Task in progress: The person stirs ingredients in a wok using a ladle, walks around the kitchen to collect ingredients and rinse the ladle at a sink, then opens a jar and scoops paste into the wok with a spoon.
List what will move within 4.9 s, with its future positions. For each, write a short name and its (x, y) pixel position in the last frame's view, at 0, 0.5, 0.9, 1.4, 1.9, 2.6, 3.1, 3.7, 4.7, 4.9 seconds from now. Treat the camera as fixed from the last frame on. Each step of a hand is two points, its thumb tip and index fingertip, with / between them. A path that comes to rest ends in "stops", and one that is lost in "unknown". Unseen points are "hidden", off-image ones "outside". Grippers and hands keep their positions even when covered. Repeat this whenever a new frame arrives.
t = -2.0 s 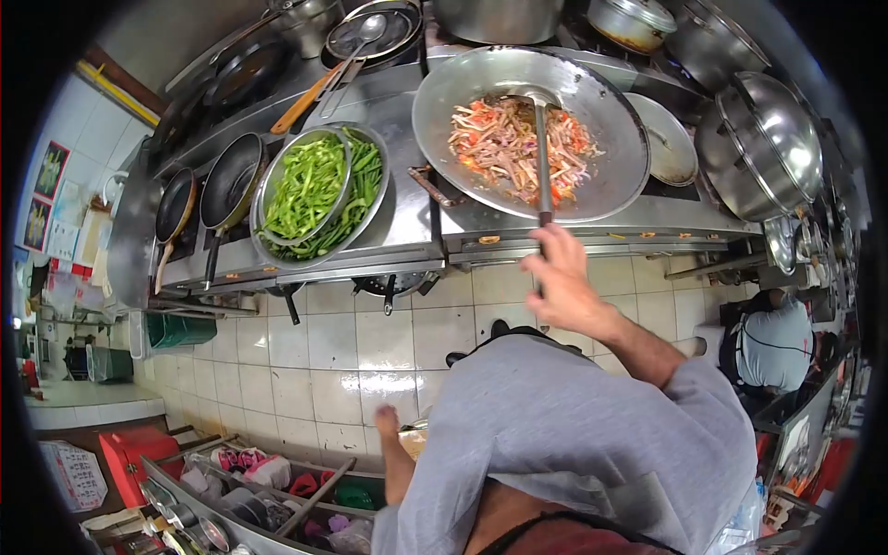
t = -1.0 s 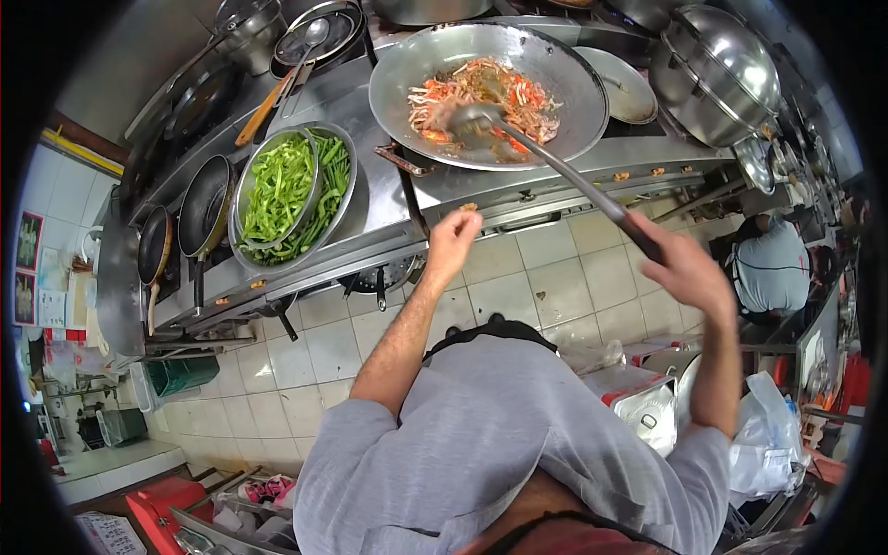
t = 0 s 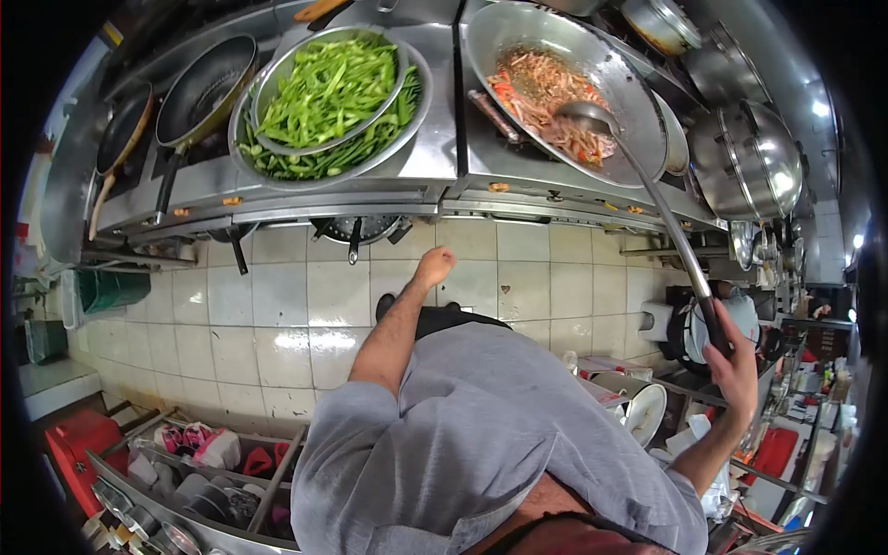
long metal ladle with dark handle: (658, 201) (638, 164) (610, 137) (654, 196) (630, 154) (647, 236) (603, 158) (602, 168) stops
left hand: (453, 259)/(451, 258) (492, 221)/(479, 212) (505, 191)/(484, 192) (509, 182)/(503, 183) (484, 211)/(472, 210) (313, 290)/(300, 305) (384, 258)/(383, 247) (316, 266)/(317, 257) (332, 392)/(342, 377) (321, 391)/(328, 378)
right hand: (711, 354)/(716, 302) (638, 269)/(653, 232) (608, 232)/(618, 193) (648, 327)/(666, 287) (641, 244)/(651, 213) (675, 404)/(701, 346) (598, 250)/(624, 226) outside unknown

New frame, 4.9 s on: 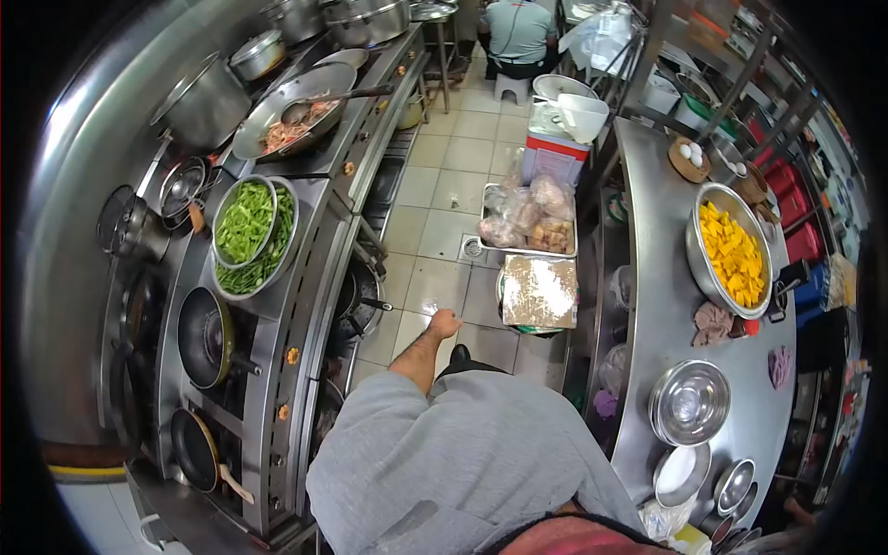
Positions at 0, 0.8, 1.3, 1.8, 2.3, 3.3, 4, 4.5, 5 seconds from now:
long black gas lighter: hidden (834, 322) (362, 179) (323, 158) (318, 158) (403, 169) hidden hidden hidden
left hand: (460, 321)/(454, 316) (427, 299)/(422, 295) (378, 230)/(376, 231) (369, 181)/(369, 187) (300, 161)/(307, 160) (384, 230)/(385, 232) (406, 363)/(399, 363) (476, 347)/(473, 342) (420, 364)/(413, 368)

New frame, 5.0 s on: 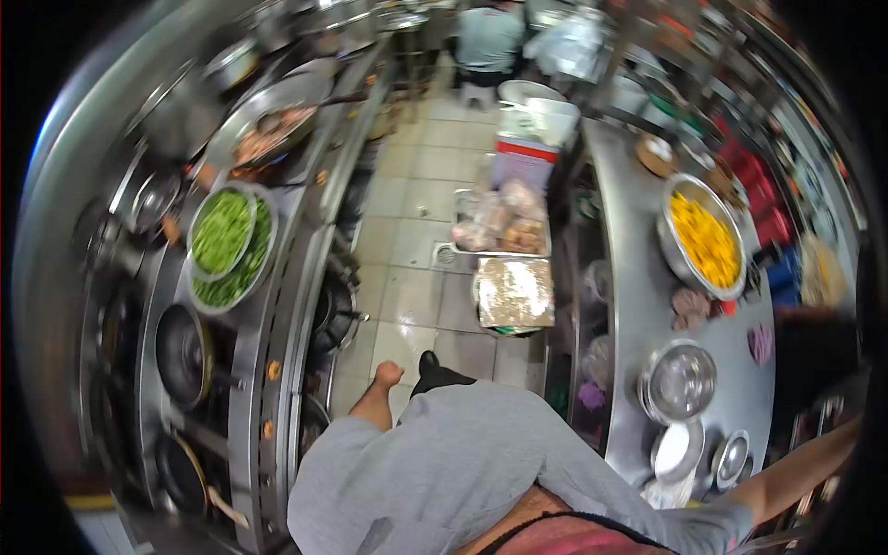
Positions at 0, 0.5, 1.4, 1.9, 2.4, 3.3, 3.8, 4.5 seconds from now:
long metal ladle with dark handle: (312, 105) (312, 105) (290, 90) (327, 63) (300, 85) (328, 67) (300, 84) (318, 94)
left hand: (404, 370)/(397, 375) (388, 296)/(384, 294) (280, 142)/(272, 151) stops

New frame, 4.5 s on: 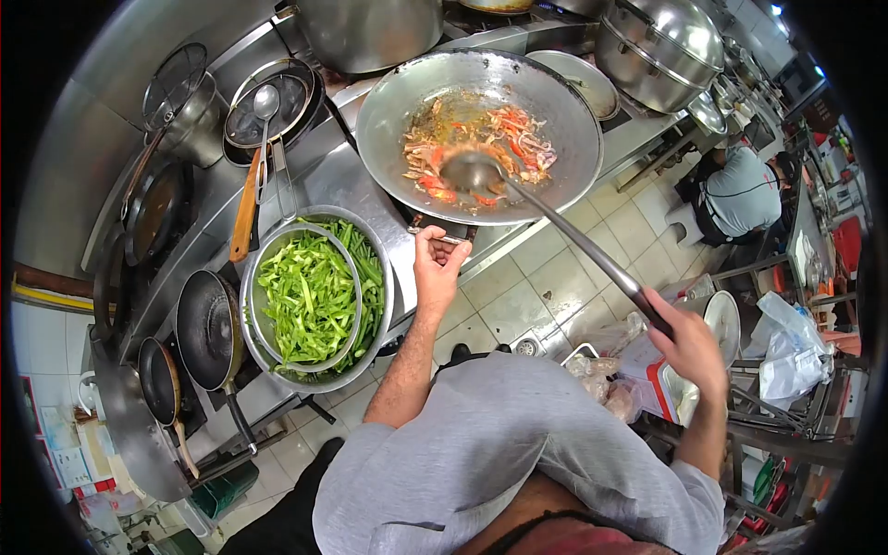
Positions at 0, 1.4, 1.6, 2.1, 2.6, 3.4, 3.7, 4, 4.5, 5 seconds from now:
long metal ladle with dark handle: (572, 233) (528, 167) (551, 143) (563, 208) (637, 231) (524, 165) (613, 237) (556, 208) (525, 144) (619, 202)
right hand: (655, 337)/(651, 288) (600, 256)/(594, 216) (599, 231)/(599, 194) (666, 282)/(639, 249) (726, 331)/(714, 285) (594, 250)/(585, 209) (722, 355)/(720, 302) (632, 303)/(624, 260) (564, 232)/(566, 199) (722, 315)/(712, 269)

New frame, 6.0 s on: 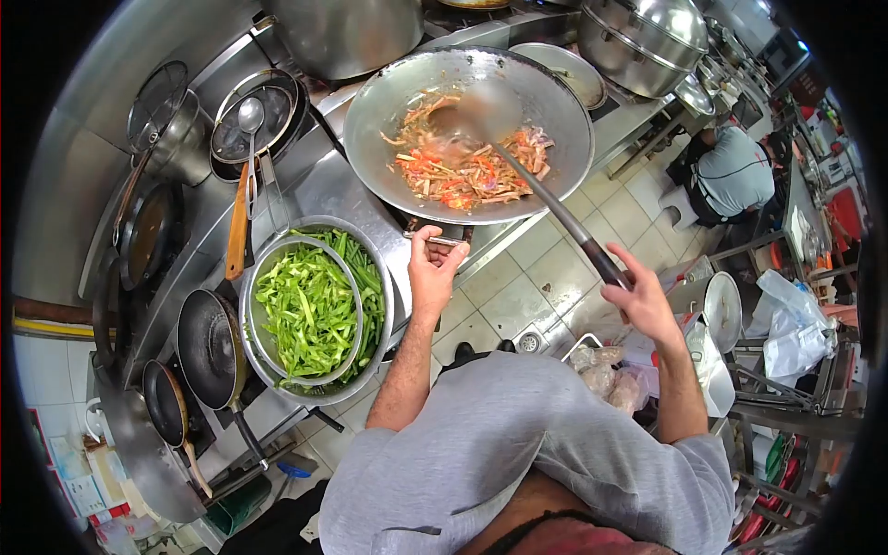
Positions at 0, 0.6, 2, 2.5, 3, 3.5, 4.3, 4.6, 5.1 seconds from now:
long metal ladle with dark handle: (538, 190) (552, 223) (576, 200) (562, 187) (522, 140) (565, 219) (535, 155) (649, 163) (643, 147)
left hand: (465, 246)/(441, 231) (465, 246)/(443, 231) (466, 247)/(442, 231) (466, 247)/(443, 232) (454, 265)/(428, 235) (457, 329)/(450, 317) (419, 371)/(414, 375) (452, 344)/(446, 347) (483, 338)/(473, 339)
right hand: (608, 295)/(607, 253) (639, 356)/(643, 303) (675, 296)/(658, 254) (643, 278)/(625, 236) (559, 222)/(561, 184) (684, 353)/(673, 297) (586, 245)/(583, 203) (739, 239)/(725, 204) (713, 198)/(696, 167)

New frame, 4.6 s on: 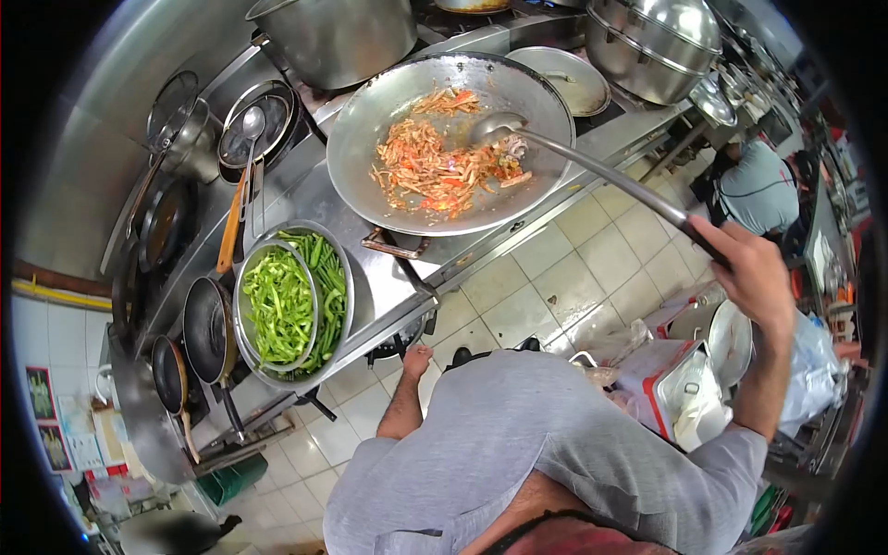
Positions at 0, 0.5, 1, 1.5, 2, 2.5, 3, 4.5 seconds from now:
long metal ladle with dark handle: (604, 171) (604, 153) (519, 154) (528, 161) (521, 131) (513, 123) (568, 110) (780, 141)
large steel wok: (451, 144) (451, 144) (451, 144) (448, 146) (447, 144) (451, 143) (489, 127) (666, 81)
left hand: (433, 349)/(428, 351) (462, 346)/(454, 346) (455, 324)/(449, 325) (385, 251)/(396, 257) (398, 240)/(402, 253) (396, 240)/(403, 248) (389, 244)/(401, 246) (560, 266)/(553, 277)
right hand: (719, 264)/(698, 219) (696, 212)/(673, 175) (616, 217)/(600, 177) (631, 234)/(611, 192) (583, 217)/(579, 180) (610, 219)/(596, 177) (641, 204)/(637, 172) (787, 224)/(776, 201)

